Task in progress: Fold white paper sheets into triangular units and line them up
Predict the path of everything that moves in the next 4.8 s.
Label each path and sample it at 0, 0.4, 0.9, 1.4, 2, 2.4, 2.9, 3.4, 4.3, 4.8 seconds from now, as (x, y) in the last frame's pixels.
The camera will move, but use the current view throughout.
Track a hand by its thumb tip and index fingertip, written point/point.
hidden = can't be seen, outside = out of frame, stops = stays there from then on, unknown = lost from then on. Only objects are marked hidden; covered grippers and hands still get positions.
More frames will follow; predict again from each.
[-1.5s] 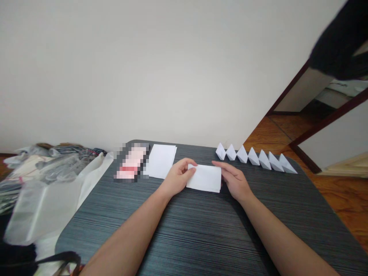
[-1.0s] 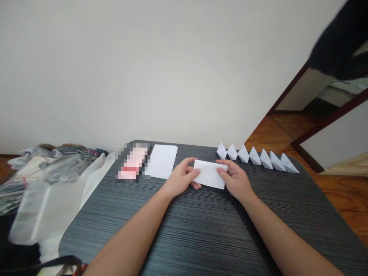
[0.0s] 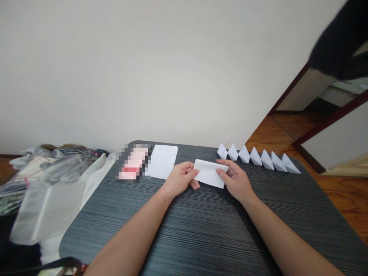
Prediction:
folded white paper sheet: (210, 173) (210, 173) (211, 183) (211, 186) (213, 196) (211, 191) (211, 184) (208, 182) (204, 174) (201, 170)
left hand: (200, 170)/(200, 171) (201, 170)/(201, 170) (203, 177)/(204, 180) (202, 175)/(203, 180) (205, 183)/(206, 187) (204, 179)/(204, 183) (202, 174)/(198, 182) (199, 170)/(195, 182) (197, 168)/(195, 178) (195, 165)/(193, 174)
right hand: (218, 171)/(218, 162) (218, 171)/(217, 162) (216, 175)/(211, 169) (212, 178)/(209, 179) (213, 176)/(209, 180) (213, 177)/(210, 181) (217, 171)/(215, 176) (215, 173)/(215, 181) (214, 175)/(216, 186) (212, 178)/(212, 185)

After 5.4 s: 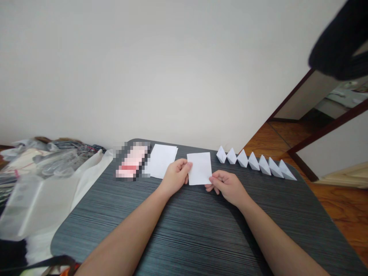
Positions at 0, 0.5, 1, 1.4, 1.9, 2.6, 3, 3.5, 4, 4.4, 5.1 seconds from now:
folded white paper sheet: (200, 169) (200, 167) (204, 175) (204, 181) (203, 179) (203, 178) (204, 178) (203, 178) (202, 177) (200, 179) (200, 185)
left hand: (193, 164)/(192, 171) (193, 166)/(192, 173) (197, 171)/(198, 175) (195, 171)/(201, 172) (198, 172)/(199, 168) (199, 174)/(199, 167) (199, 174)/(199, 165) (198, 173)/(199, 173) (198, 172)/(198, 172) (199, 175)/(200, 174) (201, 178)/(203, 182)
right hand: (210, 178)/(210, 183) (210, 179)/(210, 184) (213, 176)/(212, 184) (215, 177)/(210, 174) (217, 175)/(209, 170) (212, 177)/(207, 169) (211, 177)/(207, 169) (211, 177)/(208, 169) (211, 177)/(208, 175) (210, 178)/(211, 185) (209, 179)/(209, 185)

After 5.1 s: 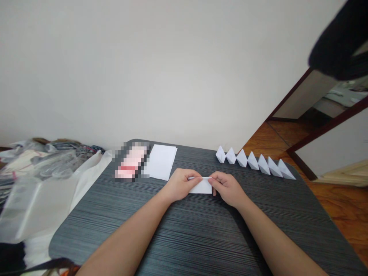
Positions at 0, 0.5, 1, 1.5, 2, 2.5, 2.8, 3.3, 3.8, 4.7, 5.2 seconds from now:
left hand: (201, 178)/(204, 183) (201, 179)/(203, 183) (202, 180)/(204, 184) (202, 178)/(203, 183) (198, 173)/(197, 180) (196, 171)/(194, 180) (195, 170)/(193, 178) (195, 170)/(193, 178) (198, 171)/(199, 176) (202, 177)/(204, 182) (204, 181)/(205, 182)

